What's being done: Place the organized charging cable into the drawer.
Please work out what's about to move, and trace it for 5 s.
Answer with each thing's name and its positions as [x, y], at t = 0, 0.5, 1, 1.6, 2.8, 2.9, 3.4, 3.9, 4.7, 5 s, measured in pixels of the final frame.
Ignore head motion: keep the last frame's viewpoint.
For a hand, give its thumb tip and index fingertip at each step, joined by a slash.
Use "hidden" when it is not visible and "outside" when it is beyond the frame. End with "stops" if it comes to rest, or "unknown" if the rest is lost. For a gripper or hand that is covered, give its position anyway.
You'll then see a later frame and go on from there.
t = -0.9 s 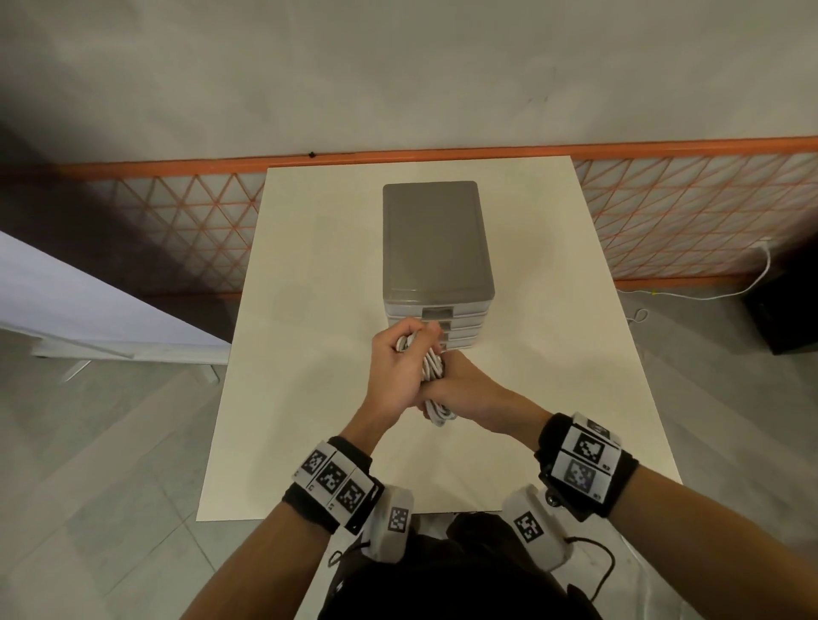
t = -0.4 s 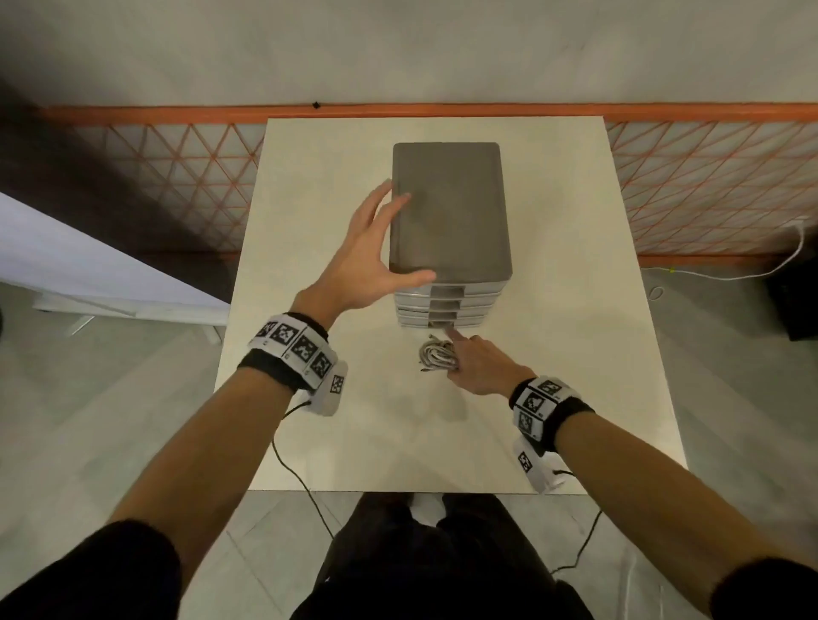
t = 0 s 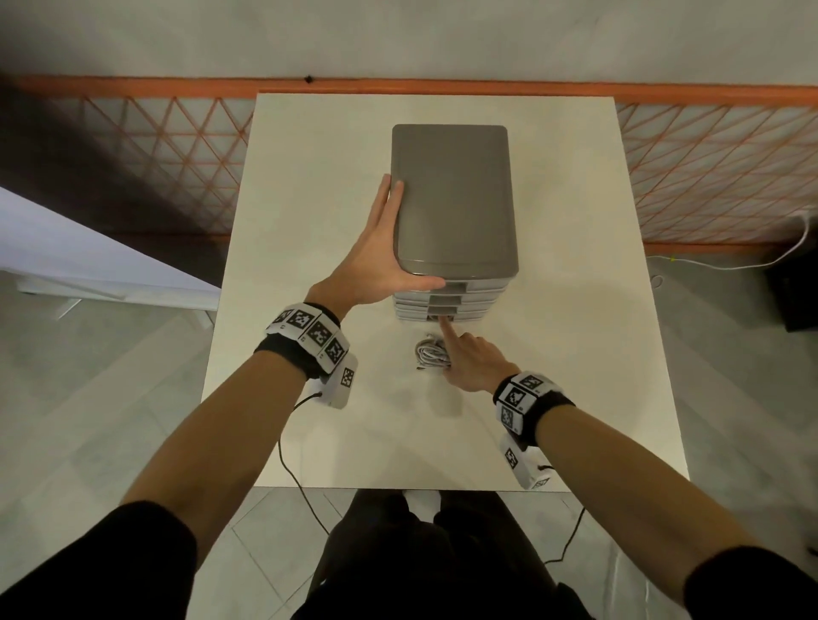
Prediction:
coiled white charging cable: [432, 354] [437, 410] [439, 447] [423, 335] [440, 330] [440, 331] [440, 337] [439, 337] [443, 341] [439, 333]
clear plastic drawer: [441, 316] [437, 342] [437, 358] stops
left hand: [442, 281]/[393, 182] [441, 280]/[396, 183] [441, 280]/[395, 182] [408, 259]/[381, 221] [431, 358]/[431, 323] [432, 356]/[431, 323] [420, 361]/[426, 322] [424, 356]/[429, 324] [427, 368]/[424, 330] [425, 367]/[420, 318]
right hand: [448, 367]/[441, 309] [452, 420]/[437, 371] [458, 458]/[437, 403] [431, 361]/[434, 360] [429, 349]/[433, 330] [428, 351]/[432, 327] [449, 325]/[447, 327] [449, 340]/[448, 331] [467, 350]/[458, 334] [444, 349]/[454, 324]

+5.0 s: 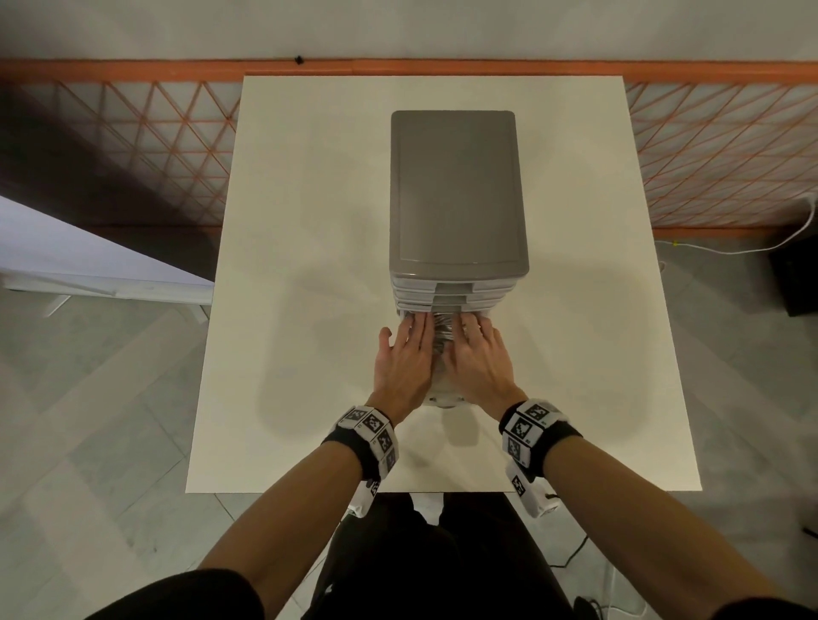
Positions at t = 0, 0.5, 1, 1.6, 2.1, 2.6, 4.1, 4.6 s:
coiled white charging cable: [442, 332] [446, 332] [443, 333] [442, 340] [441, 352] [441, 352] hidden hidden
clear plastic drawer: [445, 363] [445, 363] [445, 363] [445, 363] [443, 361] [444, 360] [446, 313] [444, 313]
left hand: [429, 368]/[422, 317] [429, 365]/[422, 313] [425, 364]/[421, 322] [429, 365]/[422, 327] [434, 269]/[398, 182] [443, 281]/[403, 182] stops
right hand: [448, 349]/[458, 322] [461, 359]/[461, 352] [442, 362]/[449, 345] [444, 382]/[451, 345] [440, 419]/[449, 435] [444, 402]/[435, 408] [441, 313]/[433, 321] [477, 338]/[469, 346]

